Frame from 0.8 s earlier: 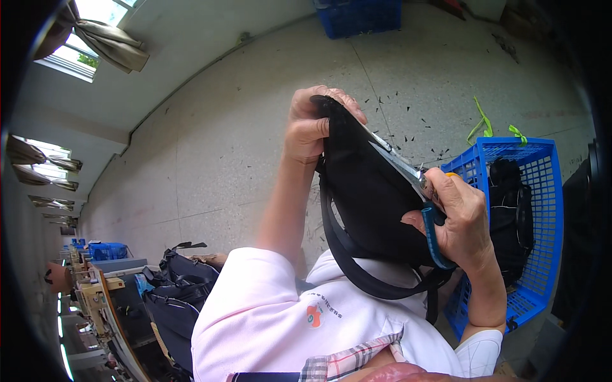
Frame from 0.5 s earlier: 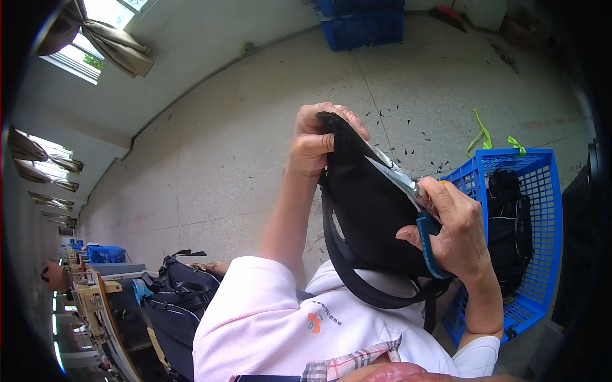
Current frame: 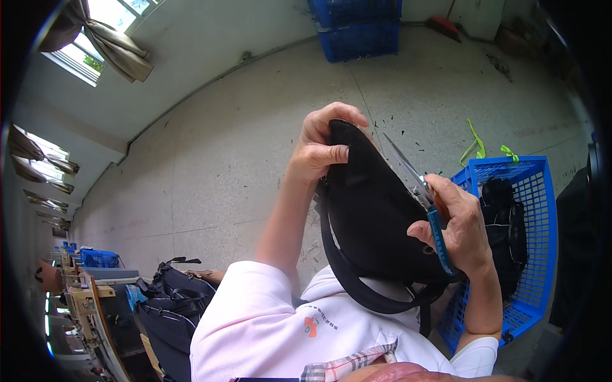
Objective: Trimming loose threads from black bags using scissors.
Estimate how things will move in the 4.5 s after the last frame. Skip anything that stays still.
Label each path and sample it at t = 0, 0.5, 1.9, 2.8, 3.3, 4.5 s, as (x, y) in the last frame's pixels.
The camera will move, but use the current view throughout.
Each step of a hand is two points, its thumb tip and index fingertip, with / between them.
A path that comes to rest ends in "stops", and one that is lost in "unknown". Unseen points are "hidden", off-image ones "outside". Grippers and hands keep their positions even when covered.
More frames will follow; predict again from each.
black bag: (379, 218) (397, 231) (456, 228) (438, 171) (434, 175) (355, 171)
scissors with blue and orange handles: (427, 199) (444, 193) (502, 175) (498, 231) (501, 234) (419, 268)
left hand: (354, 161)/(360, 126) (392, 182)/(393, 129) (440, 186)/(459, 156) (358, 139)/(363, 127) (349, 141)/(356, 132) (324, 139)/(348, 134)
right hand: (403, 233)/(425, 189) (428, 238)/(434, 193) (486, 203)/(483, 170) (475, 246)/(484, 222) (474, 242)/(496, 216) (415, 268)/(435, 249)

